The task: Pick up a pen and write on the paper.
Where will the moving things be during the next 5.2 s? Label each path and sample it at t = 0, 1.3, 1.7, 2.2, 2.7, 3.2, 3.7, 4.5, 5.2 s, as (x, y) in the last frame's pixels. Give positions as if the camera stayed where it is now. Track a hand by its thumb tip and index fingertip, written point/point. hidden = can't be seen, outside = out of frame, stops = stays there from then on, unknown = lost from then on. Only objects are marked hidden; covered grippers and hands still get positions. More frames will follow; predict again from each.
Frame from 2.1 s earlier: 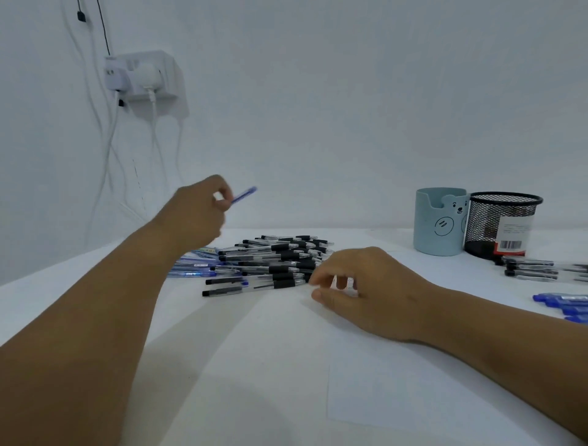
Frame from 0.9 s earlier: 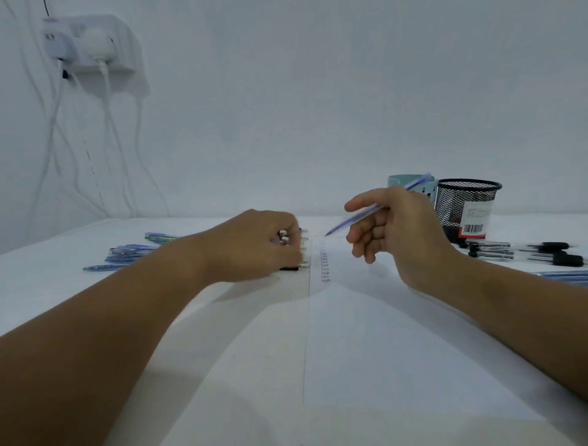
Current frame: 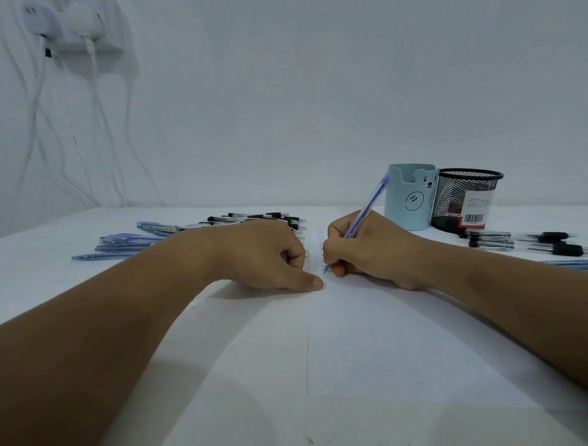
light blue ballpoint pen: (358, 221) (361, 220) (361, 219) (360, 217) (383, 193) (380, 199) (362, 207) (502, 222) hidden
left hand: (322, 280)/(281, 278) (324, 282)/(283, 279) (323, 281)/(282, 277) (323, 281)/(284, 278) (305, 234)/(313, 208) (310, 235)/(313, 209) (316, 229)/(320, 227) (393, 251)/(384, 246) (285, 255)/(294, 244)
right hand: (324, 255)/(339, 261) (325, 252)/(344, 257) (327, 252)/(343, 258) (329, 252)/(347, 255) (343, 202)/(345, 207) (338, 212)/(338, 218) (335, 216)/(343, 217) (508, 225)/(483, 225) (404, 235)/(397, 243)

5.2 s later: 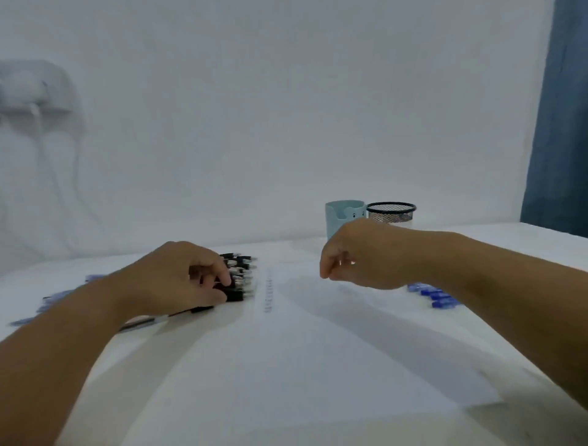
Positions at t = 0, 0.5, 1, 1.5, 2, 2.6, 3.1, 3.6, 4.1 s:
clear pen with black grip: hidden (176, 306) (195, 269) (230, 257) (258, 242) (282, 246) (291, 256) (286, 261) (285, 262)
left hand: (224, 300)/(230, 289) (185, 317)/(187, 303) (200, 255)/(214, 235) (212, 268)/(226, 245) (233, 264)/(237, 268) (248, 264)/(251, 269) (250, 318)/(236, 312) (253, 318)/(256, 308) (252, 316)/(254, 310)
right hand: (328, 271)/(322, 279) (255, 302)/(268, 304) (260, 298)/(260, 298) (247, 272)/(246, 279) (288, 206)/(259, 230) (250, 254)/(267, 251) (244, 283)/(274, 286) (253, 294)/(273, 295) (254, 295)/(274, 295)

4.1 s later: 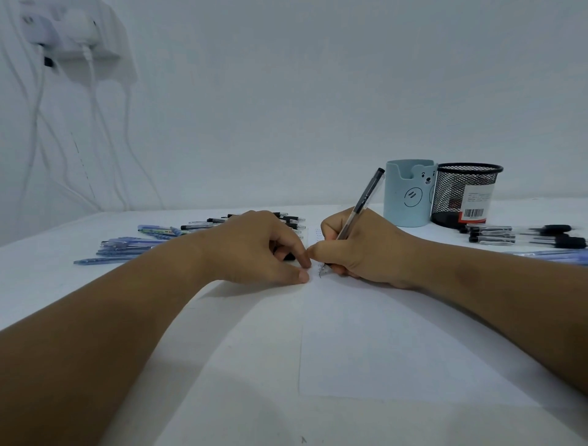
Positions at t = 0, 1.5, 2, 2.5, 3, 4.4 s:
clear pen with black grip: (353, 218) (355, 216) (379, 181) (352, 187) (413, 150) hidden
left hand: (311, 274)/(314, 268) (312, 275)/(316, 268) (313, 272)/(309, 270) (311, 269)/(307, 270) (358, 257)/(351, 251) (324, 256)/(343, 247)
right hand: (314, 252)/(339, 253) (322, 251)/(350, 247) (337, 173)/(351, 204) (342, 182)/(345, 210) (397, 142)/(402, 152) (472, 220)/(460, 223)

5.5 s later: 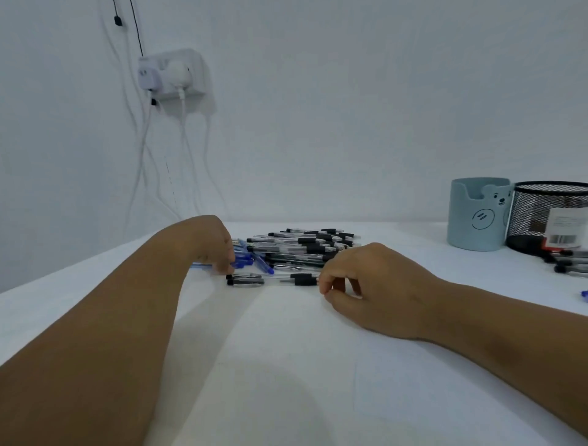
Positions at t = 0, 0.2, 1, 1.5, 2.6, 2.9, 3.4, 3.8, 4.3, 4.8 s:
blue retractable pen: (213, 265) (214, 267) (282, 194) (344, 224) (415, 245) (412, 246) (416, 245) stops
left hand: (230, 265)/(226, 258) (228, 268)/(230, 261) (271, 145)/(284, 173) (315, 188)/(326, 202) (374, 299)/(380, 288) stops
right hand: (329, 290)/(323, 297) (330, 290)/(325, 296) (376, 285)/(368, 286) (363, 260)/(367, 253) (377, 280)/(402, 279) (375, 281)/(402, 280) (377, 276)/(405, 280) (379, 277)/(406, 277) stops

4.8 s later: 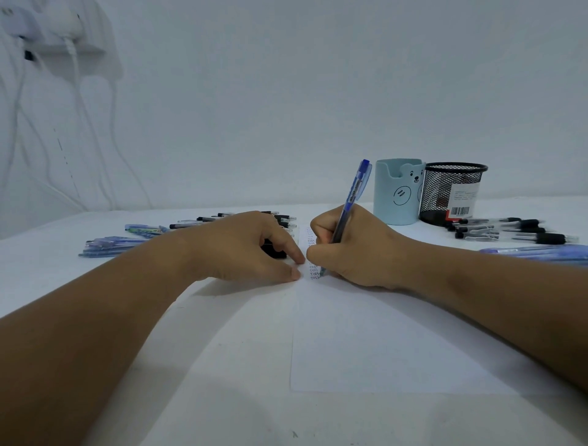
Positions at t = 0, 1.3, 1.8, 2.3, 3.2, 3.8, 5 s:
blue retractable pen: (345, 215) (495, 232) (526, 246) (526, 246) hidden hidden hidden
clear pen with black grip: hidden hidden hidden (206, 265) (294, 186) (318, 196) (355, 219)
left hand: (306, 272)/(313, 264) (317, 247)/(337, 235) (306, 244)/(319, 233) (232, 278)/(231, 263) (283, 178)/(273, 171) (300, 218)/(289, 224) (302, 271)/(302, 272)
right hand: (313, 251)/(339, 247) (486, 237)/(478, 235) (513, 237)/(485, 236) (312, 270)/(305, 271) (326, 207)/(320, 213) (360, 152)/(340, 168) (306, 256)/(336, 255)

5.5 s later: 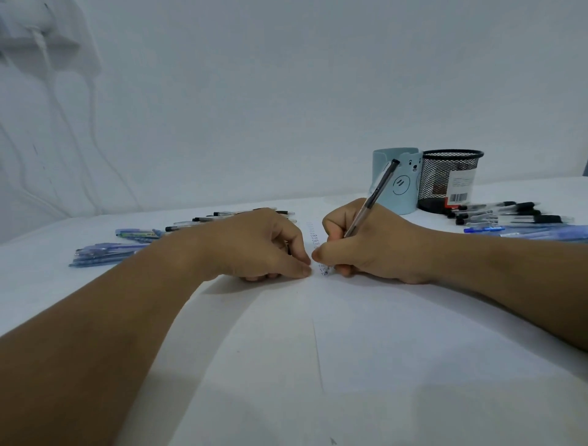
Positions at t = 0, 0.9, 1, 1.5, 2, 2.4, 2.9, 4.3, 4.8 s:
clear pen with black grip: (362, 214) (359, 217) (360, 216) (362, 215) (363, 215) (366, 214) (386, 195) (467, 197) (492, 205)
left hand: (310, 272)/(302, 272) (307, 275)/(295, 273) (307, 274)/(300, 272) (304, 274)/(291, 273) (314, 266)/(302, 272) (313, 266)/(301, 272) (316, 265)/(303, 273) (340, 256)/(330, 247) (348, 246)/(328, 248)
right hand: (319, 256)/(345, 253) (314, 259)/(345, 254) (318, 258)/(347, 253) (319, 257)/(347, 253) (322, 257)/(352, 250) (325, 253)/(355, 248) (318, 197)/(350, 231) (460, 202)/(455, 196) (486, 182)/(469, 196)

